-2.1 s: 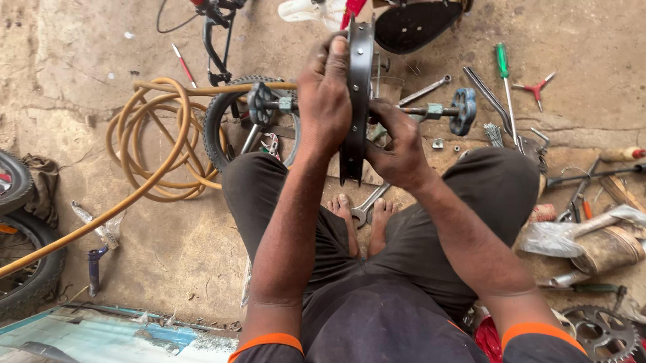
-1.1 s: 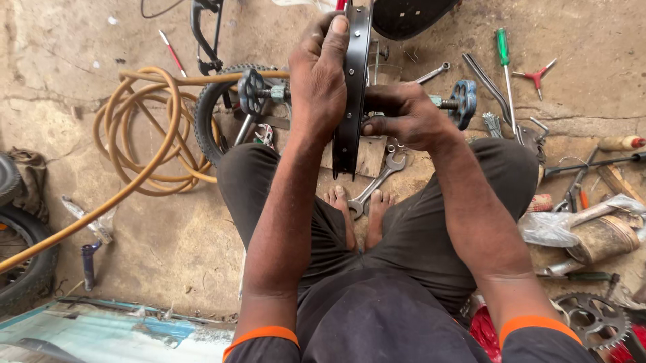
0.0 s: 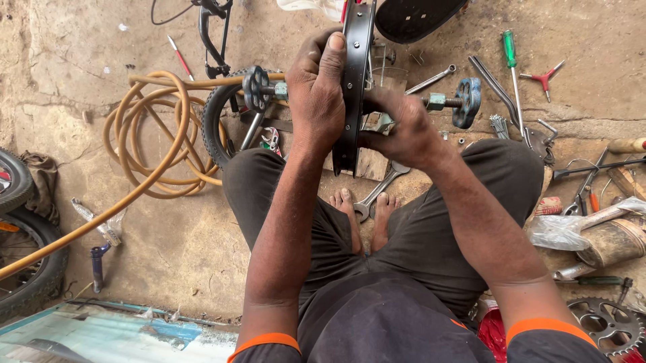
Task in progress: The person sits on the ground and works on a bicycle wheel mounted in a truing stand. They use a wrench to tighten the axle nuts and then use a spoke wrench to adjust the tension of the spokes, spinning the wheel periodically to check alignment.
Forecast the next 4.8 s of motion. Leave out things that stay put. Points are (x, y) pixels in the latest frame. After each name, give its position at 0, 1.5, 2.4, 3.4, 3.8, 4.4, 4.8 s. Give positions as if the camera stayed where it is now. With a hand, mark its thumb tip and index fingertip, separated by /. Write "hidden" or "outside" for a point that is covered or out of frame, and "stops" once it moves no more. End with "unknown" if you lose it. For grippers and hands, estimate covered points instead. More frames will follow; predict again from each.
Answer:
black spoked bicycle wheel: (354, 85) (366, 93) (364, 94) (358, 93) (363, 94) (365, 92) (349, 100)
small metal spoke wrench: hidden hidden hidden hidden hidden (397, 92) (374, 121)
left hand: (335, 42)/(347, 33) (362, 141)/(344, 116) (365, 149)/(352, 127) (363, 146)/(340, 113) (364, 145)/(344, 113) (364, 72)/(350, 37) (319, 145)/(327, 148)
right hand: (348, 138)/(351, 104) (377, 110)/(380, 100) (368, 140)/(359, 119) (374, 141)/(352, 111) (345, 121)/(353, 103) (391, 111)/(396, 102) (372, 127)/(380, 130)

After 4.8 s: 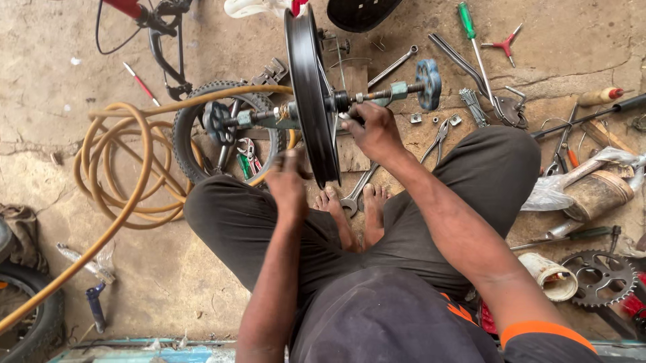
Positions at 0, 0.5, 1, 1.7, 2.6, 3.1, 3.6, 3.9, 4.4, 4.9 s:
left hand: (292, 150)/(301, 151) (305, 162)/(303, 150) (309, 170)/(312, 154) (330, 177)/(326, 166) (329, 177)/(328, 168) (331, 177)/(327, 170) (330, 177)/(326, 169) (332, 175)/(329, 168) (329, 172)/(314, 152) (333, 170)/(325, 159)

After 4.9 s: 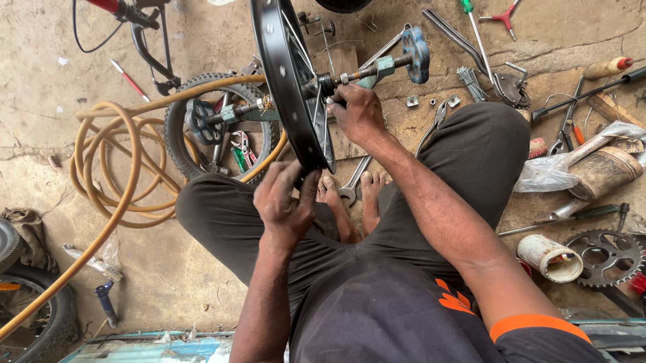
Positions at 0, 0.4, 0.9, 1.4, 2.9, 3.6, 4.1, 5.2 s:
black spoked bicycle wheel: (296, 87) (296, 89) (289, 90) (281, 92) (282, 99) stops
small metal spoke wrench: (331, 100) (334, 101) (326, 128) (311, 138) (310, 137) (309, 137) (309, 138) (315, 140)
left hand: (321, 167)/(310, 156) (285, 148)/(286, 136) (304, 132)/(306, 129) (297, 140)/(302, 140) (305, 147)/(300, 140) (300, 152)/(300, 150) (298, 144)/(299, 147) (300, 147)/(300, 142)
right hand: (331, 107)/(338, 106) (336, 107)/(340, 104) (327, 129)/(325, 116) (320, 139)/(312, 130) (312, 146)/(306, 133) (304, 148)/(303, 130) (310, 140)/(304, 132) (315, 141)/(306, 133)

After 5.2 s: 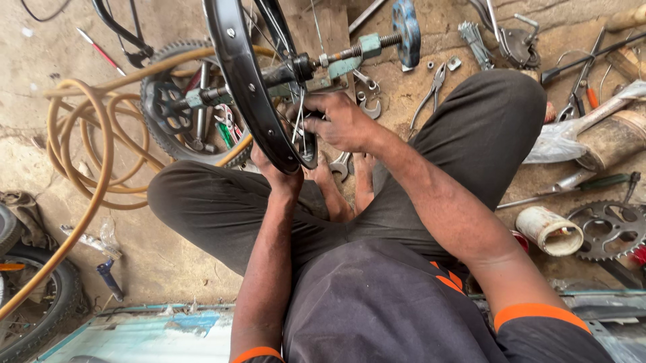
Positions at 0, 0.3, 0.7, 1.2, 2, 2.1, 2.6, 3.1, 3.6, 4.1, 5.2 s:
black spoked bicycle wheel: (262, 77) (262, 74) (268, 73) (263, 83) (272, 67) (274, 78) (285, 68) (284, 63) (270, 69) (277, 65) (282, 63)
small metal spoke wrench: (301, 123) (298, 127) hidden hidden hidden hidden (333, 116) hidden hidden hidden (335, 79)
left hand: (284, 132)/(284, 126) (287, 135)/(289, 133) (316, 127)/(289, 141) (254, 156)/(288, 143) (301, 130)/(302, 112) (257, 148)/(289, 122) (318, 121)/(292, 108) (238, 90)/(235, 71) (240, 45)/outside (225, 96)/(232, 78) (270, 103)/(250, 98)
right hand: (301, 123)/(291, 116) (298, 136)/(304, 125) (337, 137)/(322, 116) (311, 193)/(306, 174) (317, 164)/(313, 152) (318, 180)/(312, 164) (322, 126)/(313, 110) (309, 110)/(300, 102) (305, 101)/(296, 92) (304, 99)/(304, 97) (336, 77)/(337, 69)

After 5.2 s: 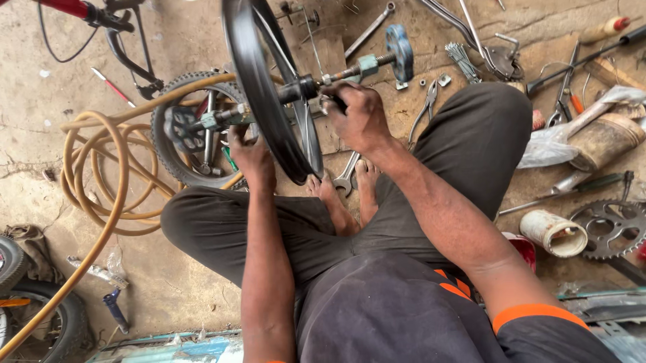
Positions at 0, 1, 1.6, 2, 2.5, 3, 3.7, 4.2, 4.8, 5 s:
small metal spoke wrench: (326, 102) (319, 107) (319, 108) (321, 121) (324, 137) (320, 134) (320, 136) stops
left hand: (266, 126)/(247, 122) (247, 110)/(263, 103) (262, 109)/(268, 108) stops
right hand: (326, 100)/(327, 93) (321, 108)/(318, 97) (320, 111)/(317, 99) (333, 120)/(323, 113) (330, 146)/(323, 139) (317, 158)/(317, 141) (323, 154)/(316, 144) (316, 162)/(314, 146) stops

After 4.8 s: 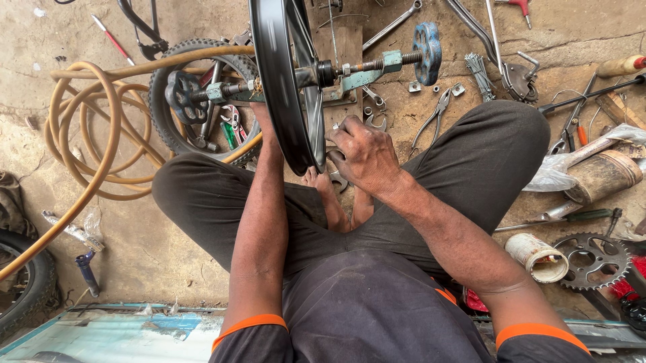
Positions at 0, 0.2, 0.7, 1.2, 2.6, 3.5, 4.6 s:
small metal spoke wrench: (336, 128) (336, 129) (331, 133) (327, 147) (311, 124) hidden hidden
left hand: (279, 87)/(282, 85) (278, 87)/(283, 86) (278, 86)/(282, 84) (281, 88)/(285, 87) (304, 135)/(302, 131) (310, 140)/(311, 136) (304, 143)/(306, 135)
right hand: (331, 152)/(332, 136) (329, 152)/(330, 135) (330, 147)/(324, 136) (320, 180)/(322, 159) (317, 132)/(307, 116) (315, 140)/(302, 126) (316, 137)/(307, 125)

